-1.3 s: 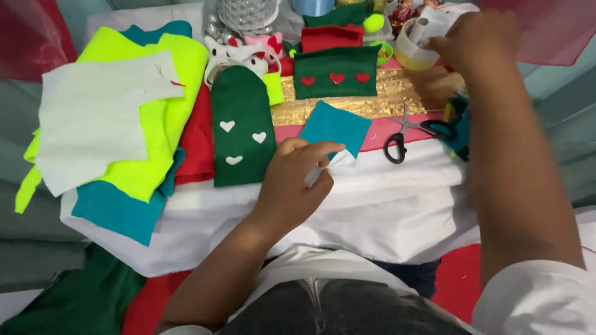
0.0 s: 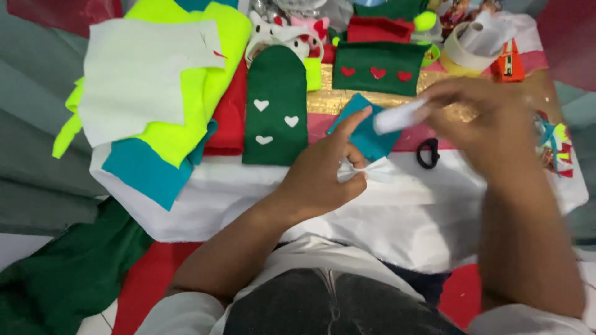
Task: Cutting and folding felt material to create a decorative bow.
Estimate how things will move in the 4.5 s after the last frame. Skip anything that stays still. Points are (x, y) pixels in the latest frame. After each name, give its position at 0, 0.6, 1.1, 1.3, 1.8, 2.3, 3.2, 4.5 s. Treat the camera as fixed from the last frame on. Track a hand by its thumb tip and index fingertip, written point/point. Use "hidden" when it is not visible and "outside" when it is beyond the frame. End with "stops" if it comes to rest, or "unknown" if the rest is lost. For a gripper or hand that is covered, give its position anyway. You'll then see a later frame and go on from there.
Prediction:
white thread spool: (399, 117) (350, 157) (366, 135) (362, 131) (366, 135) stops
white folded felt bow: (361, 169) (358, 167) (356, 166) (361, 161) (347, 145) (310, 125) (289, 120) (288, 128)
black-handled scissors: (430, 149) (430, 149) (430, 149) (430, 149) (430, 149) (444, 137) (448, 147) (398, 162)
left hand: (362, 179)/(370, 112) (362, 176)/(357, 145) (362, 170)/(360, 129) (361, 165)/(357, 106) (340, 149)/(358, 106) (306, 129)/(318, 93) (285, 125)/(291, 88) (284, 132)/(293, 95)
right hand: (424, 111)/(425, 98) (356, 181)/(358, 141) (377, 151)/(378, 149) (402, 134)/(399, 136) (363, 197)/(367, 197) (455, 154)/(466, 140) (453, 152)/(467, 141) (402, 171)/(405, 146)

